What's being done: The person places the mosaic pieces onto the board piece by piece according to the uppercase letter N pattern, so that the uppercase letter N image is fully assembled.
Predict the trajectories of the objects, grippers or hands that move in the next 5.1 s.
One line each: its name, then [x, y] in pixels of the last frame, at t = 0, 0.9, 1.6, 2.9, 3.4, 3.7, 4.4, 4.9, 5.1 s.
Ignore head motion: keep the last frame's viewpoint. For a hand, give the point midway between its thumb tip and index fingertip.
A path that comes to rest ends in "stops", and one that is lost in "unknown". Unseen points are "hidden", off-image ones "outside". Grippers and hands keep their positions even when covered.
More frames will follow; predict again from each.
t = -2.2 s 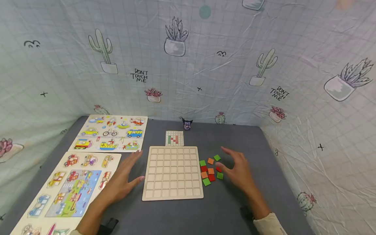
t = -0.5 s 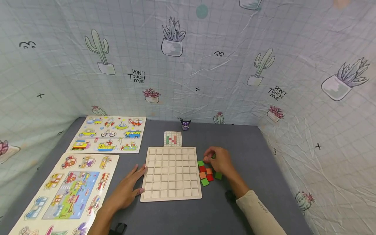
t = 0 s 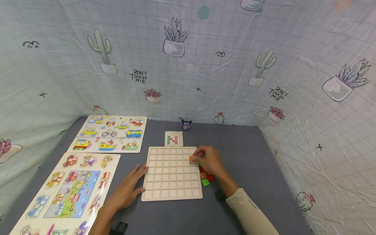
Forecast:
orange square tile: [192, 159] [180, 163] stops
orange square tile: hidden hidden hidden [210, 171] [198, 168] [188, 168] [180, 170] stops
right hand: [192, 158] [179, 162] [191, 157] [208, 170] [197, 167] [188, 167] [180, 169] [185, 165] [193, 165]

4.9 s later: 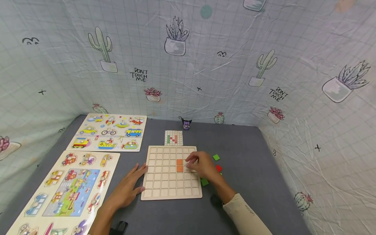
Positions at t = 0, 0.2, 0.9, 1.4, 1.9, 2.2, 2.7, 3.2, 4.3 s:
orange square tile: hidden hidden [203, 174] [205, 174] [194, 175] [186, 174] [180, 174] stops
right hand: [185, 164] [193, 164] [200, 175] [201, 176] [192, 172] [185, 172] [180, 173] [181, 175] [210, 171]

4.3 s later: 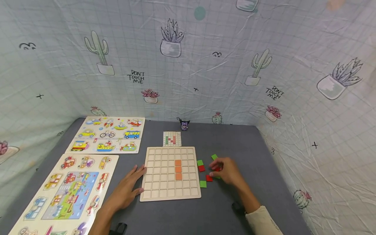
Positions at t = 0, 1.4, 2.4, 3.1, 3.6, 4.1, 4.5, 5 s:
red square tile: [209, 178] [202, 175] [179, 183] stops
red square tile: [201, 168] [201, 168] [201, 168] [201, 168] [201, 168] [202, 168] [205, 169] [194, 170]
right hand: [209, 171] [201, 176] [180, 181] [182, 180] [200, 168] [201, 168] [203, 170] [193, 170]

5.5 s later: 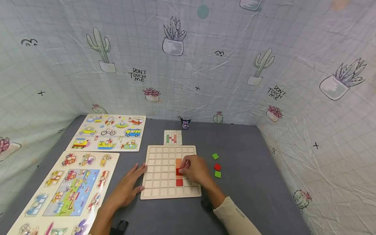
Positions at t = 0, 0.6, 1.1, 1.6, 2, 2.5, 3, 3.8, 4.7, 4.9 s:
red square tile: [179, 172] [172, 174] stops
red square tile: [217, 167] [217, 167] [217, 167] [217, 167] [217, 167] [217, 167] [212, 167] [182, 167] [164, 169] [164, 169]
right hand: [179, 171] [172, 174] [173, 174] [193, 167] [213, 164] [216, 167] [210, 166] [182, 166] [165, 168] [165, 169]

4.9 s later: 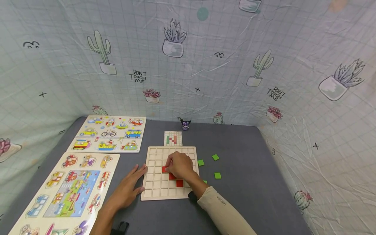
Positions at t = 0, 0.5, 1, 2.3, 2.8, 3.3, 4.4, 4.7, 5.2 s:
green square tile: [201, 163] [201, 162] [201, 162] [190, 159] [171, 161] [160, 163] stops
right hand: [165, 169] [175, 164] [197, 160] [189, 158] [170, 160] [160, 162] [169, 159] [186, 155] [210, 154]

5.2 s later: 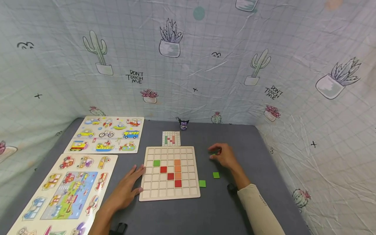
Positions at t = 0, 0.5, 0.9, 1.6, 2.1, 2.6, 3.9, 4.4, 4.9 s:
green square tile: [213, 157] [212, 157] [210, 160] [188, 160] [167, 166] [157, 170] stops
right hand: [208, 154] [212, 157] [209, 160] [188, 160] [166, 166] [157, 169] [188, 173] [199, 186] [200, 182]

